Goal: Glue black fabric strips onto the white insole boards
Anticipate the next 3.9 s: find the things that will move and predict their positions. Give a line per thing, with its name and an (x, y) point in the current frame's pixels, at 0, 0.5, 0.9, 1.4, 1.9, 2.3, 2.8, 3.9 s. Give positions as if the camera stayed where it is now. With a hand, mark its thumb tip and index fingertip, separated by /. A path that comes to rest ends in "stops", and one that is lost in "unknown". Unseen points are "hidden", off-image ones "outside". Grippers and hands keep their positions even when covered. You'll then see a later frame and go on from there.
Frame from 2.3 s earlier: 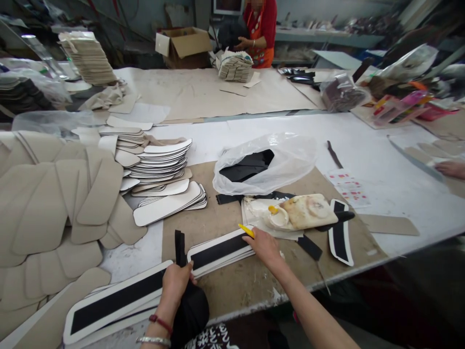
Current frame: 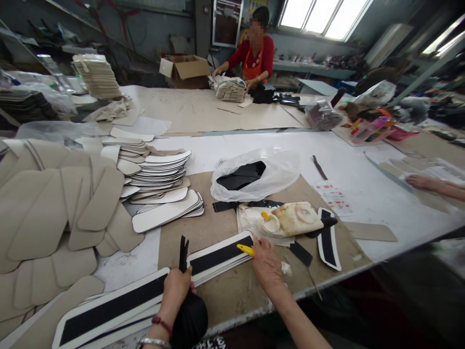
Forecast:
yellow-handled glue brush: (251, 252) (250, 255) (252, 259) (251, 255) (251, 240) (259, 237) (267, 242) (278, 263)
bunch of black fabric strips: (186, 289) (187, 287) (188, 285) (188, 283) (190, 287) (191, 287) (190, 288) (157, 295)
white insole board with black strip: (221, 255) (221, 254) (221, 254) (221, 254) (223, 255) (227, 254) (228, 251) (220, 280)
left hand: (192, 266)/(193, 287) (192, 266)/(194, 286) (193, 265)/(195, 286) (193, 265)/(196, 285) (194, 265)/(197, 281) (195, 265)/(197, 282) (197, 264)/(198, 279) (185, 285)/(178, 268)
right hand: (260, 250)/(254, 237) (260, 251)/(255, 238) (262, 254)/(255, 240) (258, 253)/(251, 242) (255, 237)/(249, 233) (252, 238)/(254, 240) (256, 241)/(262, 249) (262, 258)/(261, 264)

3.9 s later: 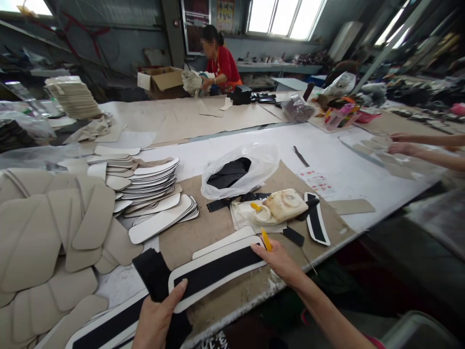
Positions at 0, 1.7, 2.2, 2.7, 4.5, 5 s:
yellow-handled glue brush: (268, 245) (250, 260) (252, 273) (268, 258) (263, 248) (263, 246)
bunch of black fabric strips: (161, 293) hidden hidden (185, 287) (183, 292) (182, 291)
white insole board with black strip: (218, 269) (222, 278) (226, 280) (230, 277) (228, 272) (227, 273)
right hand: (254, 244)/(254, 249) (255, 262)/(251, 257) (255, 270)/(250, 269) (264, 256)/(258, 248) (259, 247)/(257, 243) (259, 246)/(256, 241)

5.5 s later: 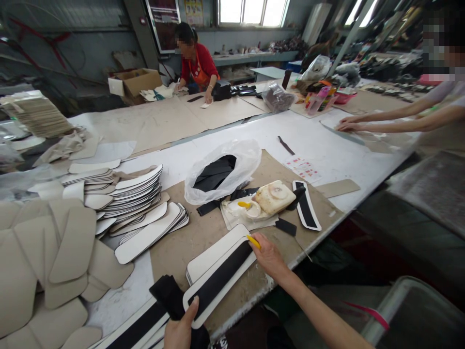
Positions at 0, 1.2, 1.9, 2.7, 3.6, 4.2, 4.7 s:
yellow-handled glue brush: (256, 244) (255, 243) (264, 240) (259, 249) (249, 273) (242, 275) (239, 268)
bunch of black fabric strips: (175, 306) (178, 306) (171, 313) (161, 324) (142, 342) outside outside
white insole board with black strip: (222, 276) (221, 280) (221, 275) (222, 278) (213, 284) (204, 289) (206, 292)
right hand: (252, 243)/(249, 243) (251, 244)/(250, 243) (256, 237)/(255, 242) (243, 251)/(249, 257) (233, 268)/(236, 271) (224, 278)/(238, 285) (223, 268)/(227, 273)

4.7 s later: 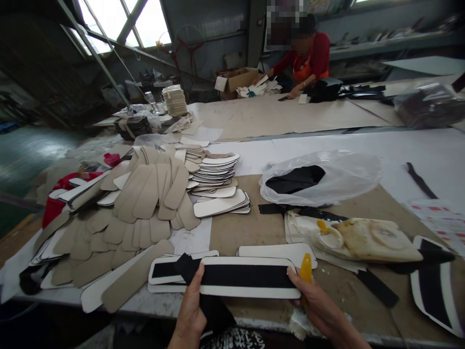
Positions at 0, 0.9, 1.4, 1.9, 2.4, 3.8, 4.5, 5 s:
yellow-handled glue brush: (305, 280) (220, 262) (380, 253) (351, 233) (381, 257) (316, 263) (279, 276) (291, 269)
bunch of black fabric strips: (195, 279) hidden hidden hidden hidden (229, 267) (224, 269) (223, 267)
white insole board with black strip: (247, 276) (172, 272) (176, 268) stops
right hand: (286, 268)/(287, 275) (214, 259)/(220, 267) (366, 238)/(354, 243) (346, 233)/(344, 232) (365, 249)/(362, 250) (310, 259)/(307, 254) (280, 274)/(272, 265) (287, 268)/(285, 264)

